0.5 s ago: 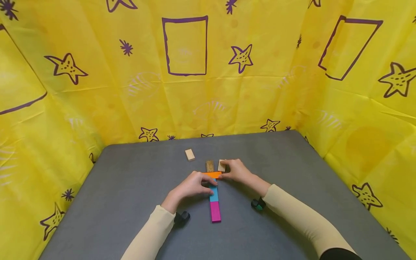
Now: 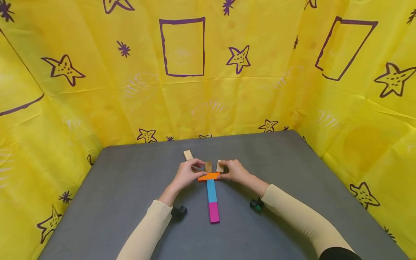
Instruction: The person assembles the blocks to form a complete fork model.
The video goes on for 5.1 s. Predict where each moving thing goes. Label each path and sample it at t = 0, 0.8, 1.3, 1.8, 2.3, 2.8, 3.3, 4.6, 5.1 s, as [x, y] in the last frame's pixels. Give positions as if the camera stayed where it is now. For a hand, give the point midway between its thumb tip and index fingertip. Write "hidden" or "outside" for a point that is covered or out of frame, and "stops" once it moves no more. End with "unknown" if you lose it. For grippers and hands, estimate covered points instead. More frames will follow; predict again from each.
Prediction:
light wooden block: [188, 155] [188, 155] [188, 155] [189, 155] [189, 155] [189, 155] [193, 157] [197, 164] [197, 166]
left hand: [204, 170] [185, 154] [185, 155] [185, 156] [185, 156] [186, 155] [189, 157] [194, 165] [194, 166]

